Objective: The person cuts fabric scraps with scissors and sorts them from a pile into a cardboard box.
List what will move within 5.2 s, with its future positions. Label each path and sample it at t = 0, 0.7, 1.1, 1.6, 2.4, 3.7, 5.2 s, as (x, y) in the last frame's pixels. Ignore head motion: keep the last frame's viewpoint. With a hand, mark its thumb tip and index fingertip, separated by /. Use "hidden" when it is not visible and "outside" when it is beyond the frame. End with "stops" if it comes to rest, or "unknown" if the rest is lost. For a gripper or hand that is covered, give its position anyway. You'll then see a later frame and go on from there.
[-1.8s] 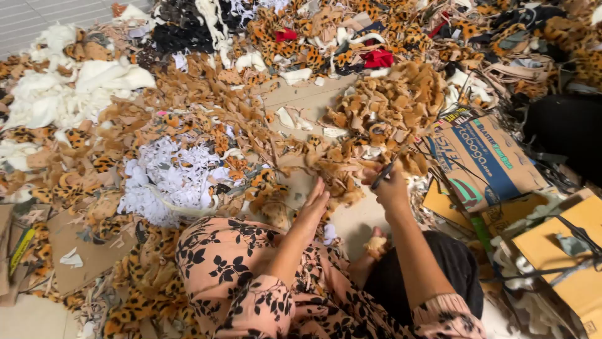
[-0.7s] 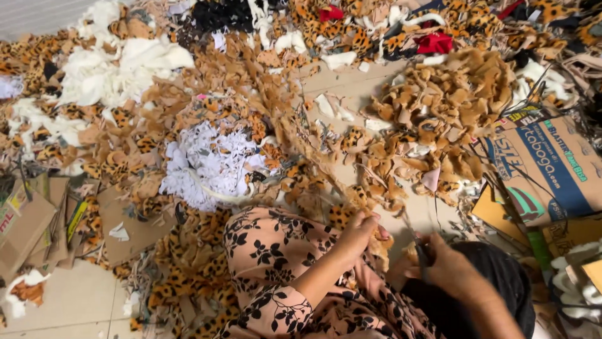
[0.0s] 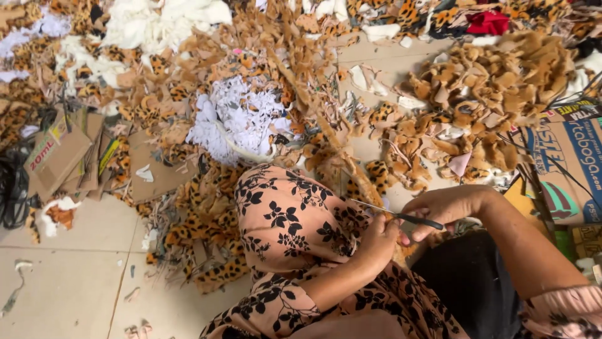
black-handled scissors: (404, 218) (395, 200) (416, 177) (461, 128) (338, 194) (409, 146) (427, 203)
tan fur fabric strip: (356, 174) (321, 141) (321, 141) (321, 141) (324, 147) (370, 138) (369, 164)
left hand: (397, 220)/(403, 226) (424, 252)/(433, 265) (398, 188)/(407, 180) (385, 154)/(384, 147) (338, 162)/(342, 166) (423, 228)/(412, 199) (425, 243)/(419, 218)
right hand: (412, 238)/(405, 237) (404, 224)/(407, 219) (398, 192)/(396, 184) (436, 137)/(456, 137) (345, 207)/(341, 184) (394, 167)/(401, 151) (417, 223)/(436, 220)

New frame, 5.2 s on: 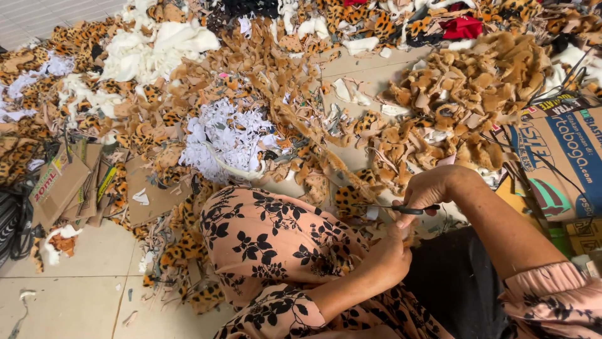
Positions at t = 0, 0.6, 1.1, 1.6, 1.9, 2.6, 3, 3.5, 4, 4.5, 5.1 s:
black-handled scissors: (404, 209) (426, 183) (426, 179) (398, 148) (323, 158) (293, 140) (327, 154) (308, 191) (351, 189) (332, 200) (317, 207)
tan fur fabric strip: (348, 174) (413, 208) (417, 208) hidden hidden hidden hidden hidden hidden hidden hidden
tan fur fabric strip: hidden hidden hidden hidden hidden (289, 111) (285, 141) (278, 150) (298, 163) (296, 173) (294, 179)
left hand: (408, 250)/(402, 225) (422, 224)/(416, 194) (397, 176)/(400, 190) (326, 183)/(331, 180) (268, 189)/(276, 182) (294, 189)/(300, 188) (285, 172)/(292, 174) (301, 175)/(300, 179) (333, 190)/(319, 177) (324, 207)/(323, 208) (320, 212)/(321, 212)
right hand: (395, 231)/(417, 226) (419, 186)/(406, 174) (423, 192)/(428, 168) (394, 154)/(399, 137) (328, 174)/(327, 159) (299, 146)/(298, 127) (332, 170)/(329, 156) (315, 207)/(311, 186) (346, 209)/(348, 187) (331, 221)/(344, 205) (310, 222)/(329, 214)

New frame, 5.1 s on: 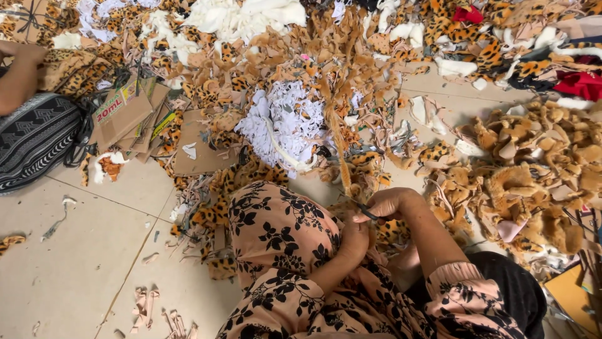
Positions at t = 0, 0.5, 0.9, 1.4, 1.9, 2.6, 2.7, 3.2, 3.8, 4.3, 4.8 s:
black-handled scissors: (365, 211) (387, 197) (470, 206) (357, 190) (462, 189) (364, 205) (376, 210) (355, 183) (343, 144) (344, 143) (372, 164)
tan fur fabric strip: (344, 174) (373, 206) (444, 211) hidden hidden hidden hidden hidden hidden hidden hidden
long tan fur scrap: hidden hidden hidden hidden hidden hidden hidden hidden hidden (388, 80) (406, 116)
left hand: (360, 215)/(360, 215) (376, 210)/(379, 212) (425, 207)/(427, 205) (343, 203)/(344, 197) (429, 219)/(424, 216) (375, 204)/(373, 198) (377, 204)/(379, 200) (353, 170)/(356, 170) (341, 139)/(346, 145) (344, 137)/(352, 141) (372, 156)/(381, 162)
right hand: (355, 223)/(374, 222) (371, 210)/(379, 202) (461, 216)/(467, 196) (363, 200)/(364, 180) (440, 197)/(453, 186) (368, 236)/(373, 212) (372, 233)/(373, 199) (422, 193)/(423, 186) (443, 159)/(454, 148) (432, 102)/(441, 93) (411, 155)/(412, 150)

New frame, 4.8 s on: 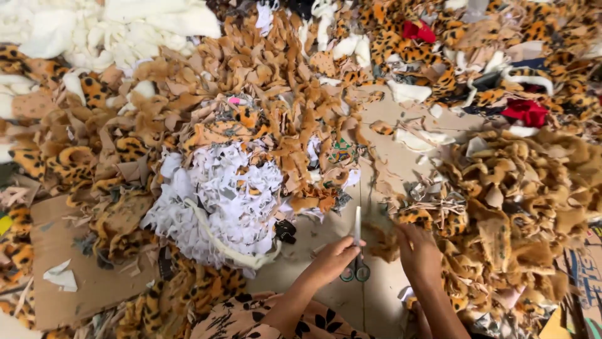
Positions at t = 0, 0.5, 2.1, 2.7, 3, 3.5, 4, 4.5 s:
black-handled scissors: (357, 254) (326, 235) (330, 226) (336, 238) (354, 264) outside outside outside
long tan fur scrap: (381, 179) (430, 189) (448, 166) (430, 189) (430, 189) hidden hidden hidden
left hand: (357, 248)/(364, 245) (337, 223)/(340, 231) (330, 219)/(338, 221) (330, 227)/(340, 229) (349, 245)/(358, 247) outside/(377, 332) outside/(480, 330) outside/(521, 338)
right hand: (398, 233)/(395, 223) (494, 242)/(497, 247) (440, 208)/(446, 184) (483, 264)/(475, 246) outside/(501, 332) (418, 323)/(408, 301) outside/(497, 332) outside

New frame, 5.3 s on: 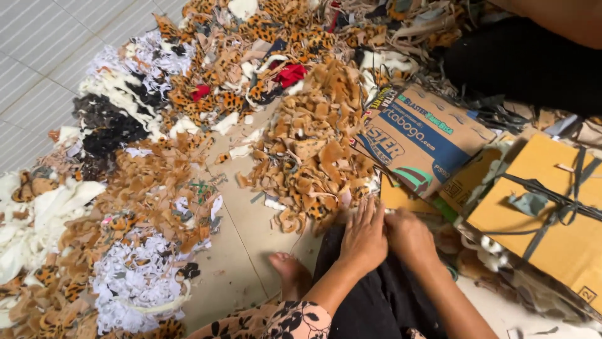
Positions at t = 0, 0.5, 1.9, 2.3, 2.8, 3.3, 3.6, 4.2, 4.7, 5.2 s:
thin black strap: (388, 212) (409, 289) (157, 269) (223, 257) (245, 265) (248, 243) stops
long dark plastic strap: hidden hidden hidden hidden hidden hidden hidden (364, 126) (405, 112) (411, 115)
left hand: (385, 232)/(386, 202) (396, 261)/(397, 264) (74, 322)/(75, 329) (197, 306)/(185, 296) (218, 306)/(215, 293) (203, 291)/(198, 275) (206, 289)/(201, 272) (349, 240)/(347, 215) (377, 206)/(371, 180) (372, 192)/(367, 164)
right hand: (390, 226)/(387, 221) (419, 309)/(412, 304) unknown

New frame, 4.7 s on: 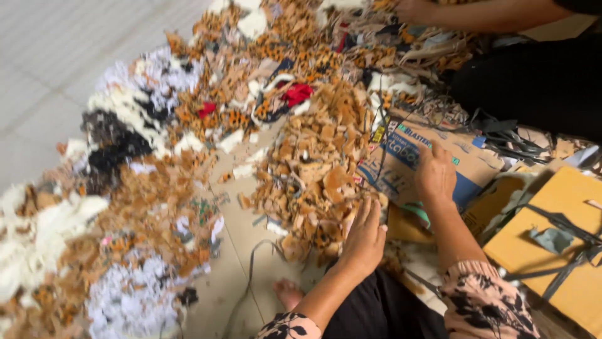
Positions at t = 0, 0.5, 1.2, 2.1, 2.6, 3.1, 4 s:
long dark plastic strap: (414, 132) (420, 135) (296, 281) (209, 302) (227, 322) outside (150, 291)
left hand: (385, 227)/(378, 200) (379, 211)/(375, 183) (251, 261)/(259, 254) (280, 325)/(283, 302) (267, 322)/(271, 306) outside (224, 315)/(232, 318)
right hand: (422, 156)/(421, 145) (401, 158)/(407, 158) (409, 253)/(414, 248) (259, 235)/(249, 231) (286, 299)/(282, 285) outside (143, 185)/(129, 157)

